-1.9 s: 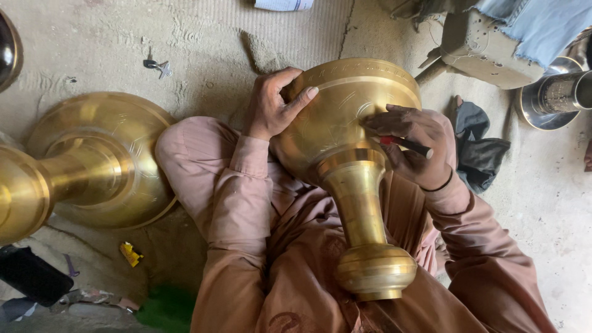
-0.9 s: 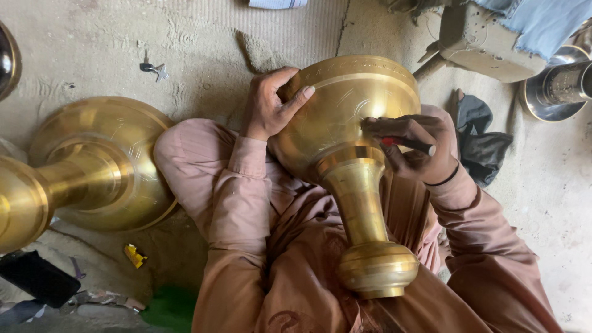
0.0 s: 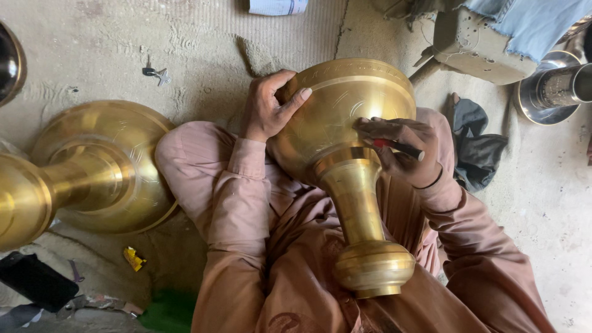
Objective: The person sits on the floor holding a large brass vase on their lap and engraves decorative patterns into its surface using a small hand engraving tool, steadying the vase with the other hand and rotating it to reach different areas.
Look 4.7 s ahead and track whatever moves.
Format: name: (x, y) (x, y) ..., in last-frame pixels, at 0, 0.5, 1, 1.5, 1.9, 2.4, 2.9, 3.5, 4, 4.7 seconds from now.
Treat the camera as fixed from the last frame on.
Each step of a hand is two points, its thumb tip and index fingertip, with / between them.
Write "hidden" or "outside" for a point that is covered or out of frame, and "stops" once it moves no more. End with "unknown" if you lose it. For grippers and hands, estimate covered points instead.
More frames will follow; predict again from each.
large brass vase: (345, 151) (346, 150) (345, 150) (343, 151) (342, 150) (342, 151) (343, 151) (344, 141) (340, 132) (306, 109)
red and black engraving tool: (389, 144) (392, 142) (398, 154) (383, 156) (383, 156) (380, 160) (381, 156) (425, 163) (450, 172) outside
left hand: (309, 90)/(301, 85) (309, 89)/(302, 81) (310, 90)/(303, 86) (308, 91)/(301, 87) (308, 91)/(301, 86) (308, 91)/(300, 85) (308, 90)/(299, 86) (307, 77)/(296, 76) (279, 53)/(282, 63) (226, 22)/(242, 28)
right hand: (371, 138)/(371, 127) (377, 141)/(371, 128) (378, 149)/(379, 137) (364, 147)/(373, 143) (361, 144)/(372, 143) (362, 148)/(367, 145) (362, 148)/(371, 144) (408, 160)/(409, 162) (440, 165)/(430, 166) outside

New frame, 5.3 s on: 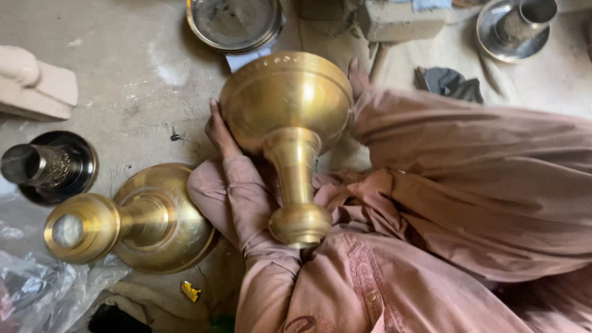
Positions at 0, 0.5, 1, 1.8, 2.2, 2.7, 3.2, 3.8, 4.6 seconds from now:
large brass vase: (290, 134) (309, 141) (314, 134) stops
red and black engraving tool: (552, 116) (535, 97) (361, 163) (343, 95) (344, 99) (338, 117) (339, 118) (344, 105) (338, 115)
left hand: (207, 88)/(224, 92) (225, 97)/(236, 104) (233, 103)/(241, 118) (258, 107)/(251, 105) stops
right hand: (510, 138)/(509, 140) (505, 100)/(507, 104) (348, 168)/(351, 166) (322, 92)/(331, 93) (323, 99)/(332, 101) (318, 113)/(332, 115) (320, 112)/(332, 113) (327, 99)/(333, 102) (317, 111)/(332, 114)

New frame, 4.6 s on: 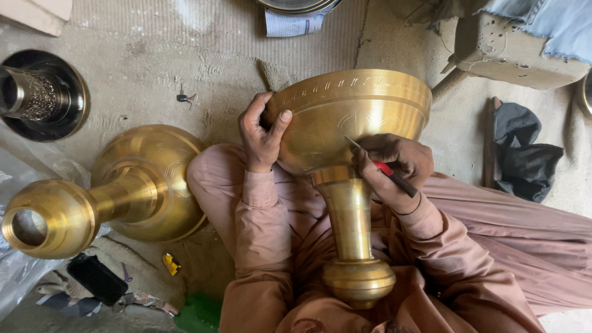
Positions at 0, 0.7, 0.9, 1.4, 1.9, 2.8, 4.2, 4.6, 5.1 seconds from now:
red and black engraving tool: (383, 167) (412, 127) (405, 127) (400, 121) (401, 125) (411, 143) (399, 129) (407, 139) (412, 144)
right hand: (359, 151)/(376, 161) (392, 124)/(401, 114) (378, 127)/(383, 117) (372, 125)/(381, 114) (379, 133)/(386, 125) (387, 144)/(394, 136) (377, 135)/(383, 123) (387, 145)/(388, 134) (386, 145)/(392, 137)

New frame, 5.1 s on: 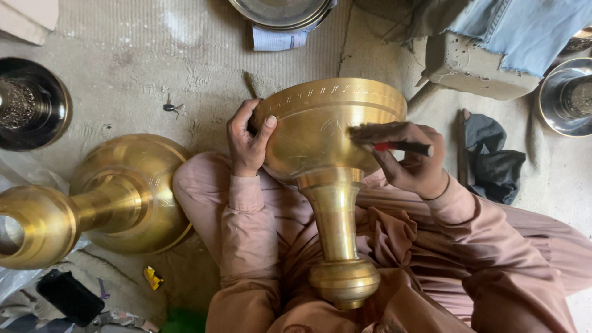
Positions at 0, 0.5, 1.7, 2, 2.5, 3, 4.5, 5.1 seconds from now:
red and black engraving tool: (391, 146) (378, 135) (392, 160) (383, 154) (373, 160) (371, 163) (371, 172) (359, 185)
right hand: (368, 148)/(373, 140) (358, 137)/(365, 126) (371, 158)/(375, 152) (364, 145)/(372, 146) (353, 143)/(363, 150) (353, 149)/(362, 156) (353, 159)/(363, 162) (338, 169)/(350, 175)

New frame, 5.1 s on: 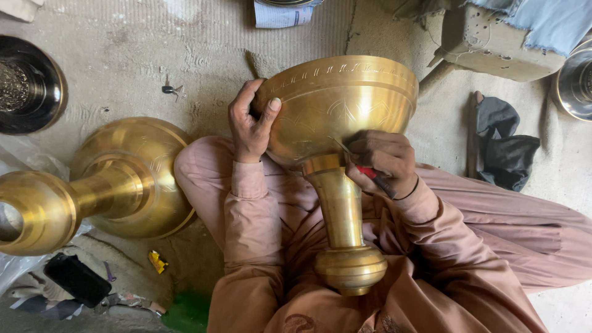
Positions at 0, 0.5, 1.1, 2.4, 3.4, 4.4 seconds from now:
red and black engraving tool: (367, 172) (397, 140) (388, 147) (389, 150) (399, 157) (381, 161)
right hand: (345, 155)/(357, 161) (376, 132)/(383, 126) (358, 143)/(374, 132) (362, 142)/(375, 135) (372, 151)/(381, 141) (362, 146)/(374, 151)

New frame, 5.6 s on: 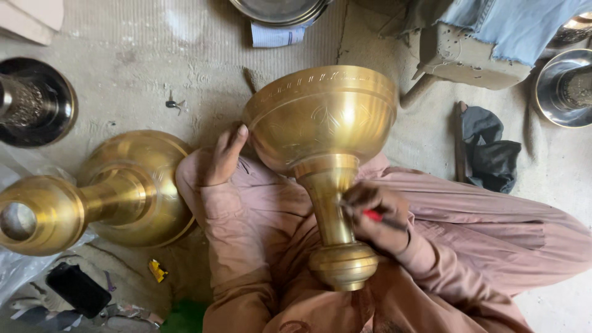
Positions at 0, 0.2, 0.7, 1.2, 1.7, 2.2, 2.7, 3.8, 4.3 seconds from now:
red and black engraving tool: (373, 216) (371, 226) (370, 159) (369, 124) (367, 129) (360, 149) (349, 161) (362, 118) (363, 118)
left hand: (245, 125)/(250, 120) (253, 118)/(247, 124) (291, 97)/(275, 85) (288, 103)/(272, 86) (288, 102)/(270, 86) (286, 102)/(270, 85) stops
right hand: (358, 218)/(361, 214) (350, 225)/(361, 226) (349, 151)/(355, 153) (341, 120)/(352, 121) (341, 125)/(353, 129) (340, 138)/(348, 142) (328, 150)/(340, 154) (342, 117)/(344, 111) (347, 125)/(347, 117)

